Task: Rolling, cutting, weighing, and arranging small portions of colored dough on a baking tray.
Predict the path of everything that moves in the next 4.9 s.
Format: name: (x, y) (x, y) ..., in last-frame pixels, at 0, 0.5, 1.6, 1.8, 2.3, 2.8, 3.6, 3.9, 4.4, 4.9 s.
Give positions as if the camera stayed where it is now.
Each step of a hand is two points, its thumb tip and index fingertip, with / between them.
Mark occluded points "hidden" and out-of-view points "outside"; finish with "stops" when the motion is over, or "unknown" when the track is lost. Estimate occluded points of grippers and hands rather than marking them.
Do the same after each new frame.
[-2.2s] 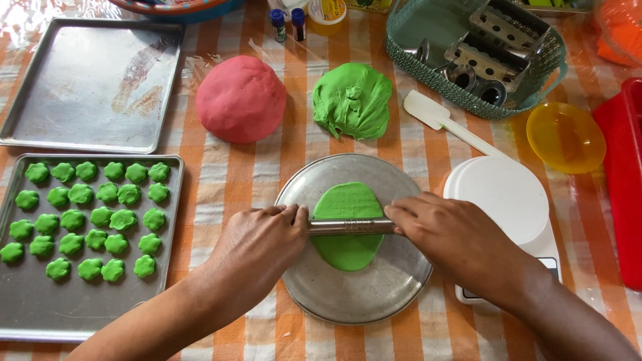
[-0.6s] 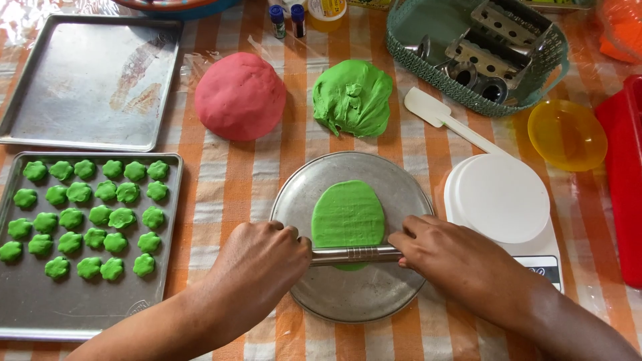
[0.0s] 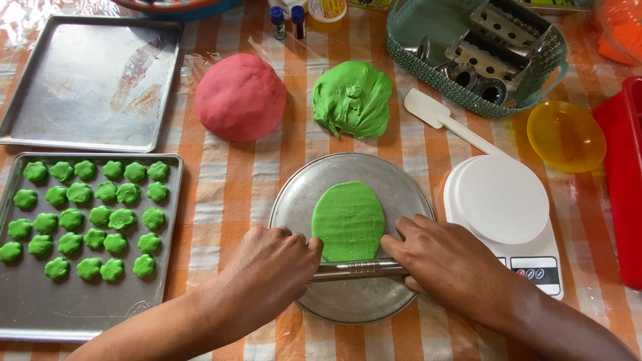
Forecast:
steel rolling pin: (357, 269) (353, 250) (353, 231) (351, 223) (351, 218) (352, 213) (351, 202) (350, 194) (349, 186) (349, 169)
left hand: (291, 262)/(295, 268) (291, 248)/(288, 256) (279, 236)/(291, 224) (274, 232)/(286, 231) (276, 227)/(288, 232) (279, 221)/(291, 222) (272, 213)/(293, 202) (273, 215)/(292, 197) (272, 203)/(291, 185) (275, 188)/(301, 152)
right hand: (417, 279)/(404, 258) (406, 264)/(403, 246) (406, 242)/(409, 230) (403, 234)/(400, 222) (393, 226)/(395, 216) (398, 226)/(401, 216) (398, 219)/(388, 188) (404, 209)/(393, 190) (402, 196)/(387, 173) (397, 180)/(393, 170)

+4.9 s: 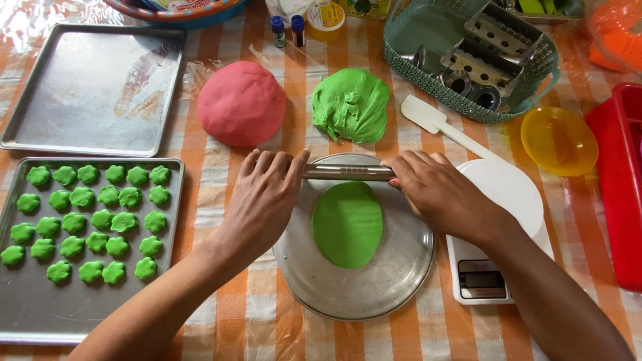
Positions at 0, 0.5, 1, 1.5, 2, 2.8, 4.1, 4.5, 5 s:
steel rolling pin: (348, 172) (381, 159) outside (635, 218) hidden hidden hidden hidden hidden
metal dough cutter with black handle: (481, 68) (481, 68) (481, 68) (481, 68) (481, 68) (474, 54) (398, 170) (381, 206) (349, 228)
left hand: (276, 192)/(302, 156) (340, 183)/(354, 147) (543, 173)/(539, 194) (565, 236)/(566, 244) (374, 243)/(366, 170) (342, 255)/(344, 170) (308, 204)/(320, 190) (314, 200)/(318, 183) (306, 209)/(315, 178)
right hand: (395, 184)/(392, 174) (425, 205)/(433, 194) outside (638, 229)/(638, 227) (485, 235)/(503, 180) (472, 65)/(475, 38) (398, 157)/(377, 147) (373, 208)/(367, 199) (344, 215)/(336, 172)

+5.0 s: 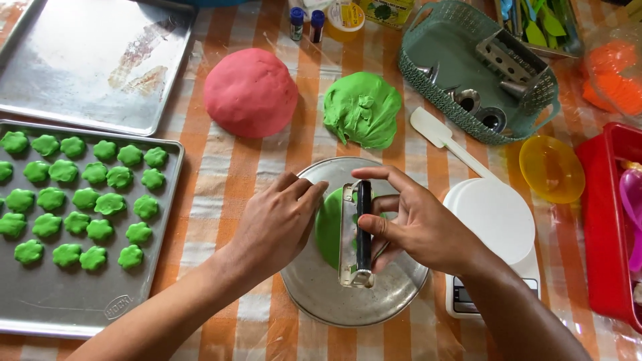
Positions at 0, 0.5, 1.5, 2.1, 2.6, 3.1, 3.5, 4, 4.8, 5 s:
metal dough cutter with black handle: (358, 234) (359, 230) (358, 230) (360, 223) (359, 225) (370, 228) (365, 227) (357, 229) (360, 224) (359, 224)
left hand: (312, 210)/(324, 179) (310, 214)/(322, 190) (313, 209)/(325, 189) (313, 212)/(324, 189) (311, 214)/(322, 193) (314, 215)/(321, 197) stops
right hand: (359, 220)/(349, 175) (363, 217)/(357, 171) (359, 221)/(353, 176) (362, 211)/(367, 175) (364, 214)/(369, 178) (385, 205)/(378, 181) (379, 204)/(373, 181) (370, 208)/(365, 182) stops

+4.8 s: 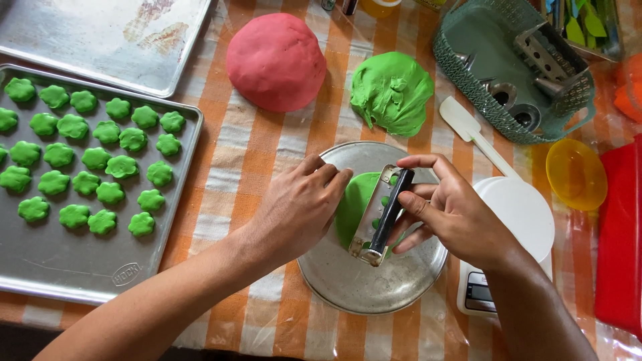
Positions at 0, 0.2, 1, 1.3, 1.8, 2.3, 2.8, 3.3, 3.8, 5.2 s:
left hand: (332, 200)/(343, 183) (332, 197)/(343, 185) (330, 197)/(339, 189) (332, 200)/(344, 181) (385, 237)/(392, 201) (384, 241)/(393, 196) (383, 236)/(401, 193) (384, 238)/(398, 193) (381, 239)/(394, 197) (313, 267)/(346, 160)
right hand: (398, 197)/(394, 170) (397, 196)/(394, 170) (397, 197)/(394, 172) (399, 194)/(395, 169) (395, 195)/(391, 168) (393, 197)/(390, 173) (396, 197)/(391, 176) (381, 208)/(387, 175) (383, 202)/(386, 173) (406, 229)/(366, 218)

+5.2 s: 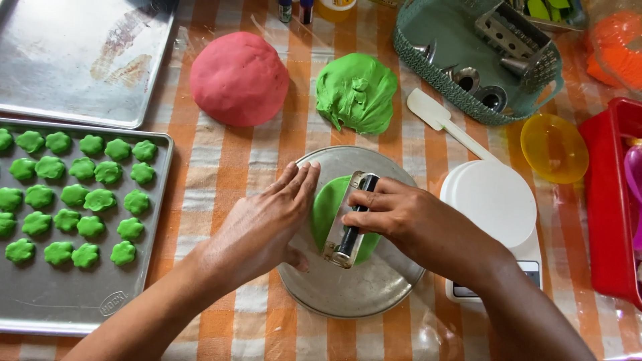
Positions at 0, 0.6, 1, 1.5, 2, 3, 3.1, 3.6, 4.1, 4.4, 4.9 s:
flattened green dough sheet: (339, 218) (339, 218) (339, 218) (339, 218) (339, 218) (370, 231) (372, 232) (375, 232) (383, 240) (380, 241) (378, 262)
left hand: (298, 275)/(316, 166) (301, 275)/(321, 170) (302, 276)/(322, 172) (306, 279)/(324, 178) (328, 227)/(360, 192) (360, 265)/(374, 216) stops
right hand: (378, 227)/(337, 221) (378, 226)/(341, 225) (377, 228)/(340, 228) (383, 227)/(342, 228) (392, 213)/(371, 180) (382, 232)/(389, 222) (389, 228)/(385, 203) (383, 235)/(387, 230) (399, 244)/(380, 223) (376, 262)/(375, 235) (375, 283)/(377, 269)

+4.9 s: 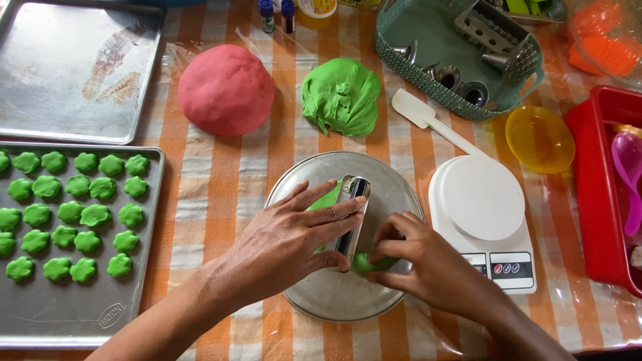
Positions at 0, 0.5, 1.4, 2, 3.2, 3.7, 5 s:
metal dough cutter with black handle: (348, 223) (347, 221) (346, 222) (348, 220) (345, 225) (344, 227) (339, 233)
flattened green dough sheet: (369, 261) (373, 257) (369, 265) (360, 272) (342, 255) (331, 248) (321, 243)
left hand: (348, 266)/(360, 217) (348, 263)/(361, 217) (348, 263)/(359, 219) (348, 263)/(359, 218) (314, 288)/(309, 301) (308, 236)/(301, 219) (323, 211)/(324, 203)
right hand: (367, 282)/(369, 268) (360, 281)/(353, 263) (360, 290)/(358, 266) (354, 296)/(350, 283) (359, 233)/(340, 225) (356, 235)/(340, 226) (344, 260)/(336, 232)

